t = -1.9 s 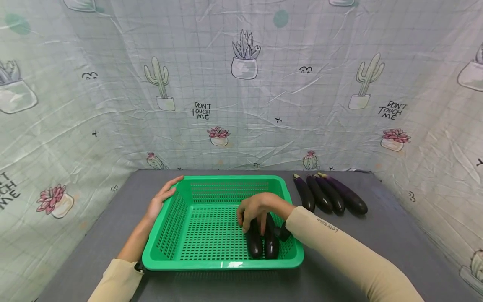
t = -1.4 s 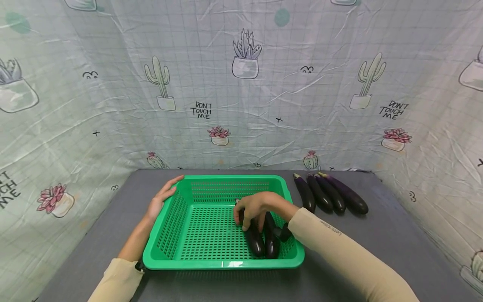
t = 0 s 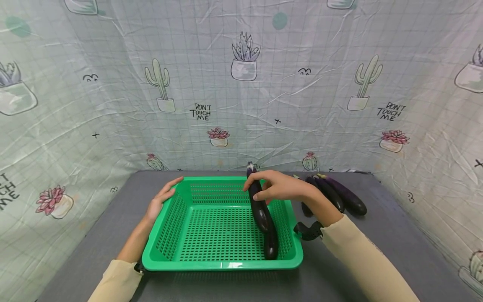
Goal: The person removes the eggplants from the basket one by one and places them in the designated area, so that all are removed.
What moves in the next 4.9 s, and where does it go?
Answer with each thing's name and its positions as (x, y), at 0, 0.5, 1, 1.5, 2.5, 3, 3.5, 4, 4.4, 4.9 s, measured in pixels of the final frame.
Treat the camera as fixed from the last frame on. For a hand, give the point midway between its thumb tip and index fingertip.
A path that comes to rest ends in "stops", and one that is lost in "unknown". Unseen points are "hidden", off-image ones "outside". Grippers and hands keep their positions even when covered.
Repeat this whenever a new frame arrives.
dark purple eggplant: (257, 200) (271, 198) (283, 195) (292, 190) (301, 182) (314, 175) (330, 171) (343, 171) (356, 173) (364, 175)
right hand: (247, 196) (261, 191) (282, 183) (298, 184) (302, 178) (312, 173) (328, 167) (342, 166) (351, 171) (361, 174)

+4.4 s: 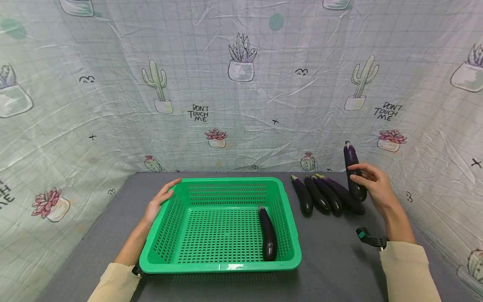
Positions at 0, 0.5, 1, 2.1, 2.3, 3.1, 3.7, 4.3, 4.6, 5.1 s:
dark purple eggplant: (354, 173) (362, 175) (367, 182) (357, 191) (356, 192) (352, 193) stops
right hand: (349, 171) (359, 174) (364, 181) (359, 189) (358, 190) (358, 192) stops

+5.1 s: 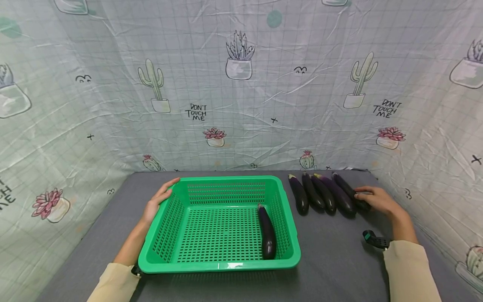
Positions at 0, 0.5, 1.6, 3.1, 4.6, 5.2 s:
right hand: (356, 193) (356, 190) (336, 164) (274, 187) (245, 213) (240, 230)

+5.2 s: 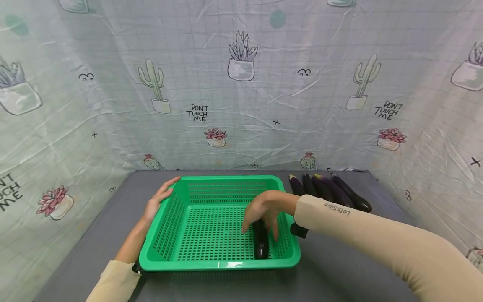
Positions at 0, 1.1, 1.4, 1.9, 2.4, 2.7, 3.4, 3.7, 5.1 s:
dark purple eggplant: (260, 234) (249, 220) (247, 211) (254, 203) (264, 200) (268, 201) (282, 200) (286, 200) (307, 186)
right hand: (241, 231) (236, 215) (235, 207) (242, 199) (252, 194) (259, 197) (276, 196) (281, 197) (303, 185)

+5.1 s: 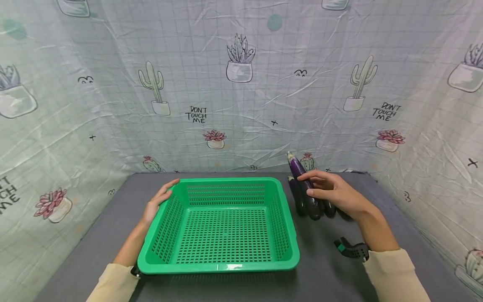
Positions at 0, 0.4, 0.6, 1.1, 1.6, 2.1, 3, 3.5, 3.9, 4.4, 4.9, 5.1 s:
dark purple eggplant: (306, 187) (313, 185) (319, 183) (332, 182) (340, 181) (346, 177) (364, 181) (367, 190) (363, 193) (360, 195) stops
right hand: (302, 186) (311, 183) (315, 183) (325, 181) (336, 179) (346, 176) (365, 179) (372, 188) (366, 195) stops

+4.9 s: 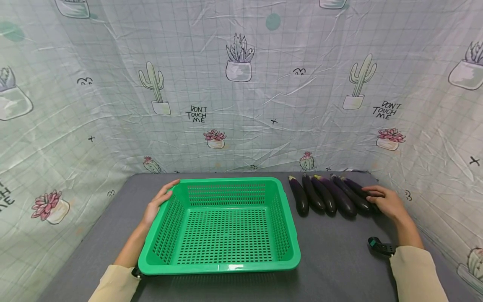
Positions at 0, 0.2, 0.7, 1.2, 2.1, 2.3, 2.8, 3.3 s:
right hand: (365, 194) (366, 194) (366, 192) (371, 183) (353, 169) (348, 169) (337, 172) (335, 174)

